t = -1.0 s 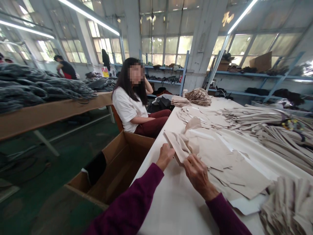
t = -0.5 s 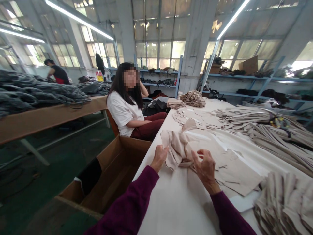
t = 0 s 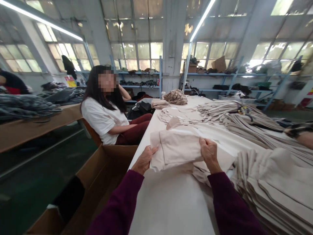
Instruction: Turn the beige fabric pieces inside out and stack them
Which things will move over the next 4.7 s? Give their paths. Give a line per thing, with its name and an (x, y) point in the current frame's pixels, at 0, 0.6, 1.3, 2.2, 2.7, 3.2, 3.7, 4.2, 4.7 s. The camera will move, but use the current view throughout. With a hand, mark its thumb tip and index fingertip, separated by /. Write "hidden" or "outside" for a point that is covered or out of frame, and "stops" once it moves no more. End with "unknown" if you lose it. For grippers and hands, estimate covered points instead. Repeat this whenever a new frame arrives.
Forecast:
beige fabric piece: (177, 148) (266, 104) outside outside outside (266, 163) stops
beige fabric piece: (220, 157) (220, 157) (220, 157) (220, 157) (220, 157) (220, 157) (173, 136) (175, 161) (175, 165)
left hand: (162, 145)/(163, 145) (276, 114)/(272, 111) unknown
right hand: (203, 139)/(203, 146) (252, 145)/(278, 114) outside/(304, 191) (289, 193)/(278, 181) (285, 193)/(275, 183) unknown

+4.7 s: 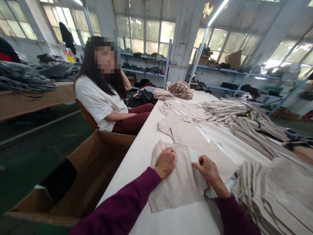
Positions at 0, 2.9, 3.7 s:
beige fabric piece: (177, 178) (192, 166) (195, 167)
left hand: (175, 157)/(176, 156) (187, 158)/(188, 142) (183, 163)/(194, 157)
right hand: (194, 161)/(199, 163) (196, 159)/(193, 160) (199, 155)/(199, 153)

